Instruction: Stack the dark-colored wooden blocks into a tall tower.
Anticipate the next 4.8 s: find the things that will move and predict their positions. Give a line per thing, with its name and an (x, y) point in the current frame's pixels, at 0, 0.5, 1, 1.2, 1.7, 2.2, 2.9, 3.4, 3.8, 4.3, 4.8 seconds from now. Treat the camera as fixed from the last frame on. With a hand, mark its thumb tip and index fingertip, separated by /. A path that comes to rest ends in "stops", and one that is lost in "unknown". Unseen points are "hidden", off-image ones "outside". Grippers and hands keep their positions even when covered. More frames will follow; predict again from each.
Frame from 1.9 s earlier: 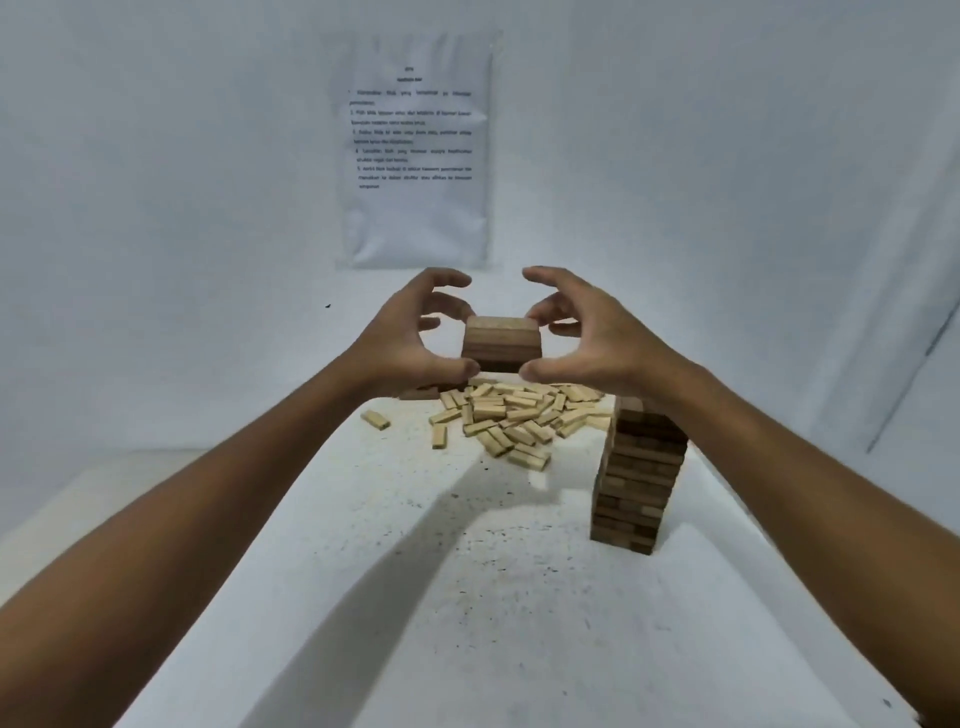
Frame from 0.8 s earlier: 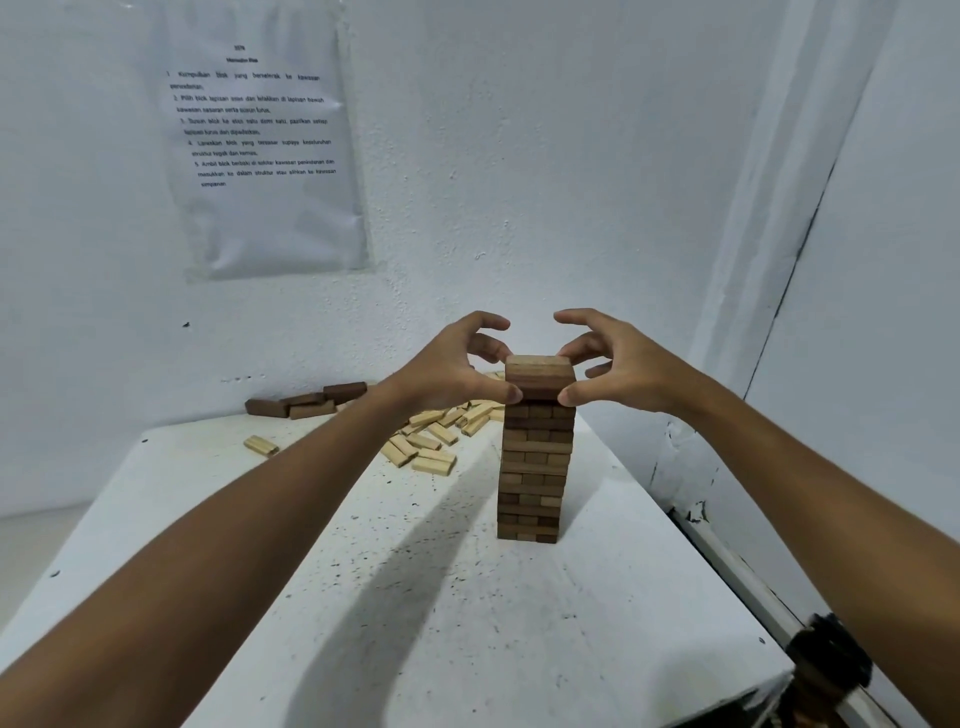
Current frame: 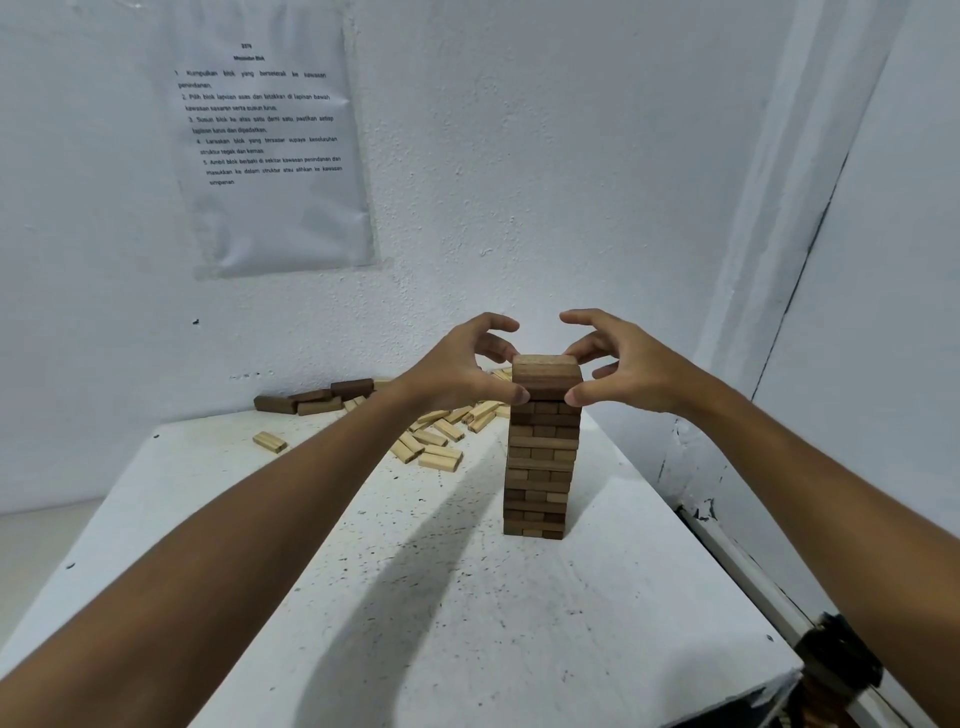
three dark brown wooden blocks: (300, 402) (300, 402) (300, 402) (300, 402) (300, 402) (300, 402) (300, 402) (293, 402) (274, 409) (291, 444) (273, 509)
left hand: (525, 398)/(518, 330) (525, 397)/(523, 335) (525, 400)/(523, 340) (524, 398)/(523, 338) (507, 371)/(506, 337) (333, 406)/(333, 370) (266, 455)/(262, 435) (274, 407)/(288, 398) (240, 427)/(262, 427) (199, 459)/(236, 431) (239, 557)/(249, 569)
right hand: (567, 398)/(559, 320) (565, 403)/(556, 324) (565, 404)/(557, 323) (564, 403)/(557, 321) (579, 342)/(583, 303) (394, 361)/(393, 312) (312, 426)/(313, 401) (312, 407)/(303, 395) (295, 415)/(300, 412) (299, 454)/(297, 453) (268, 548)/(278, 523)

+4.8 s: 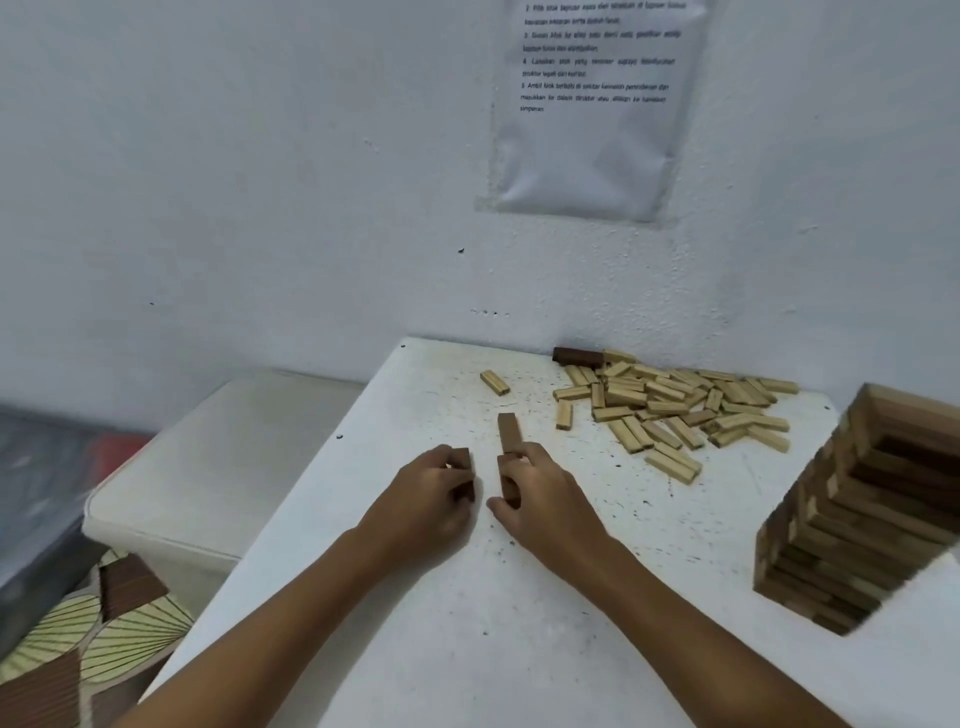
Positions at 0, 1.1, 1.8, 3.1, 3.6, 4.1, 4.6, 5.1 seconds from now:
three dark brown wooden blocks: (502, 455) (521, 513) (515, 535) (529, 518) (701, 349) (952, 376) (952, 405) (945, 412)
left hand: (466, 487)/(472, 502) (500, 546)/(516, 536) (516, 578)/(516, 471) (526, 562)/(521, 466) (709, 398)/(698, 274) (931, 407)/(953, 292) (932, 431)/(949, 326) (931, 442)/(949, 333)
right hand: (491, 490)/(501, 468) (548, 537)/(526, 536) (536, 569)/(534, 474) (535, 559)/(528, 448) (698, 392)/(704, 264) outside/(958, 297) outside/(958, 336) (958, 453)/(952, 341)

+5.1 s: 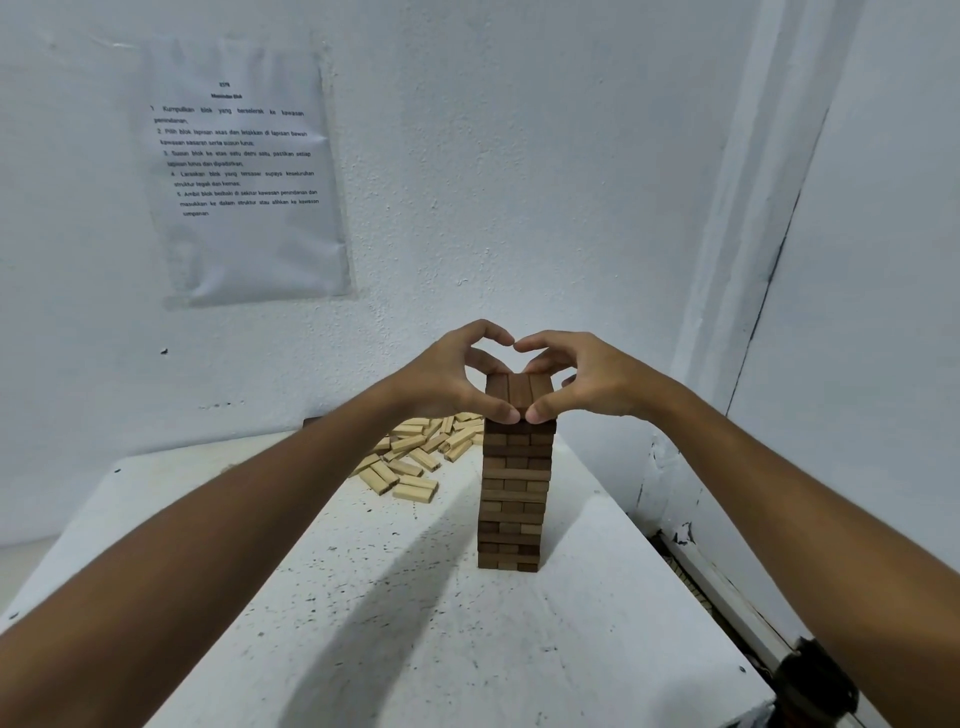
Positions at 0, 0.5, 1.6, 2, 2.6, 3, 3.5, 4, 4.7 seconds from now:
left hand: (514, 416)/(510, 344) (513, 418)/(508, 329) (510, 420)/(508, 335) (511, 421)/(509, 340) (508, 429)/(501, 353) (508, 422)/(500, 351) (512, 421)/(503, 355) (463, 392)/(461, 358) (274, 487)/(271, 452)
right hand: (525, 419)/(512, 348) (525, 418)/(513, 349) (524, 419)/(511, 352) (524, 422)/(511, 353) (543, 423)/(531, 353) (541, 425)/(533, 351) (533, 430)/(532, 353) (562, 348)/(567, 314) (338, 432)/(340, 397)

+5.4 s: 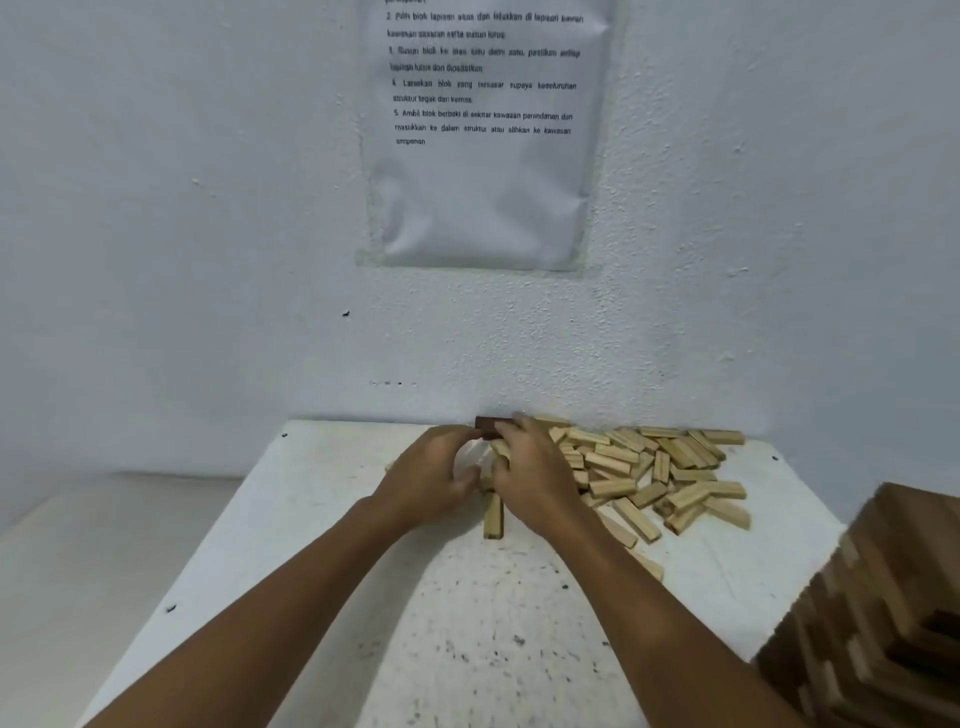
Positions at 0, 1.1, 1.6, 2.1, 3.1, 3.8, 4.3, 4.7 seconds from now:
two dark blocks and one tan block: (495, 425) (448, 458) (496, 429) (464, 447) (375, 509) (421, 660) (428, 689) (428, 725)
left hand: (477, 466)/(483, 433) (441, 462)/(438, 454) (498, 459)/(489, 465) (467, 480)/(468, 466) (355, 546)/(351, 560) outside/(419, 586) outside/(425, 618) outside/(416, 657)
right hand: (499, 455)/(495, 423) (488, 477)/(495, 461) (571, 493)/(554, 465) (558, 489)/(560, 482) (410, 494)/(418, 489) (461, 617)/(496, 664) outside/(441, 610) outside/(420, 673)

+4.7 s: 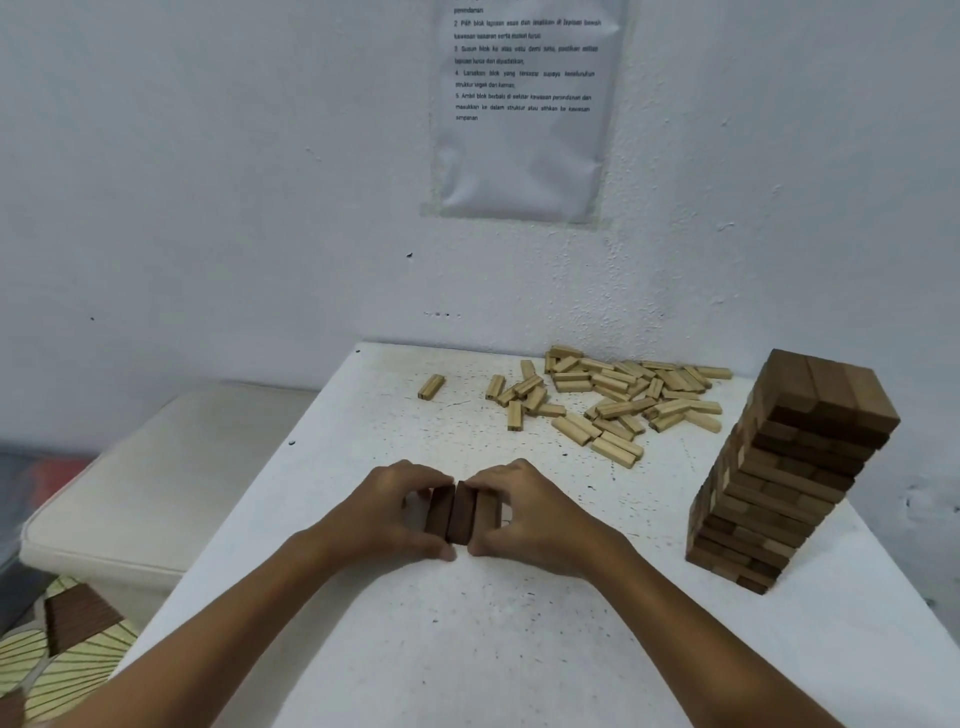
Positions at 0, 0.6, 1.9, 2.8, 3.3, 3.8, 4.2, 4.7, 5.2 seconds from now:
two dark blocks and one tan block: (462, 513) (476, 524) (479, 537) stops
left hand: (453, 551)/(455, 478) (510, 555)/(475, 447) (435, 472)/(467, 449) (405, 469)/(442, 449) (415, 470)/(450, 452) (471, 502)/(470, 474) (466, 577)/(468, 494) (469, 574)/(469, 491) (465, 577)/(460, 487)
right hand: (466, 542)/(458, 482) (515, 511)/(496, 481) (519, 463)/(509, 438) (546, 458)/(544, 434) (536, 459)/(536, 435) (507, 478)/(511, 439) (504, 579)/(503, 479) (501, 578)/(505, 473) (497, 573)/(501, 476)

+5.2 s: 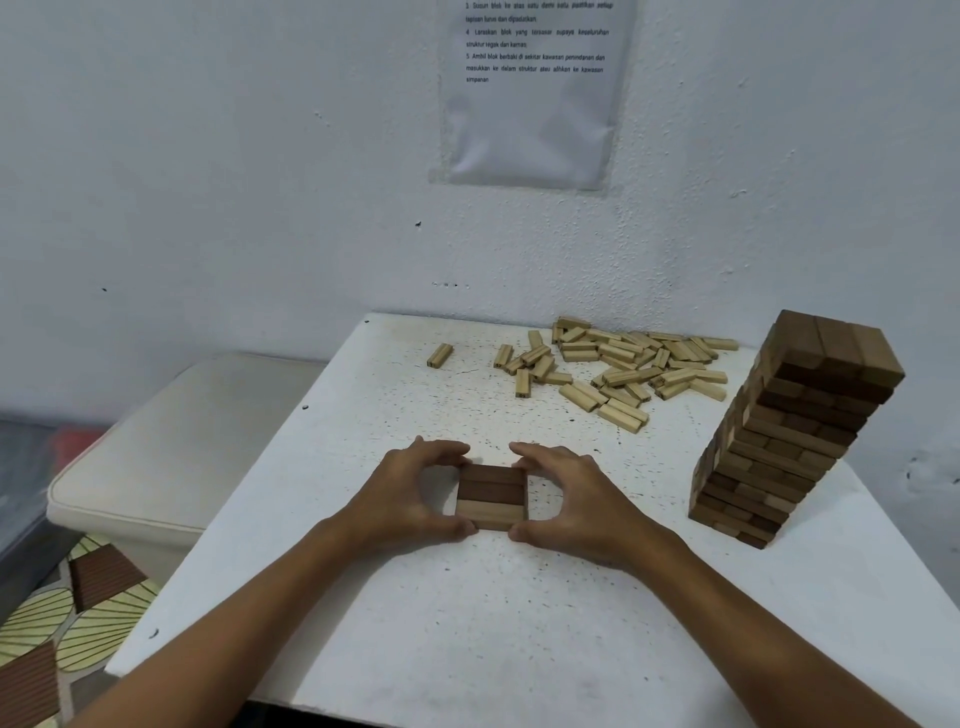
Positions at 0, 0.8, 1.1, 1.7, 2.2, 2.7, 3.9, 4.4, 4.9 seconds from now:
two dark blocks and one tan block: (490, 495) (583, 280) (778, 237) (862, 315) (855, 322) (847, 321) (854, 330) stops
left hand: (476, 529)/(470, 447) (560, 316)/(561, 226) (754, 270)/(738, 187) (831, 338)/(816, 264) (842, 345)/(815, 271) (833, 343)/(810, 272) (846, 351)/(824, 281) (825, 352)/(817, 283) (819, 358)/(798, 276)
right hand: (506, 527)/(510, 437) (596, 320)/(612, 224) (801, 274)/(801, 185) (893, 347)/(882, 273) (885, 353)/(869, 282) (876, 355)/(859, 284) (870, 369)/(871, 292) (875, 368)/(872, 286) (956, 349)/(917, 282)

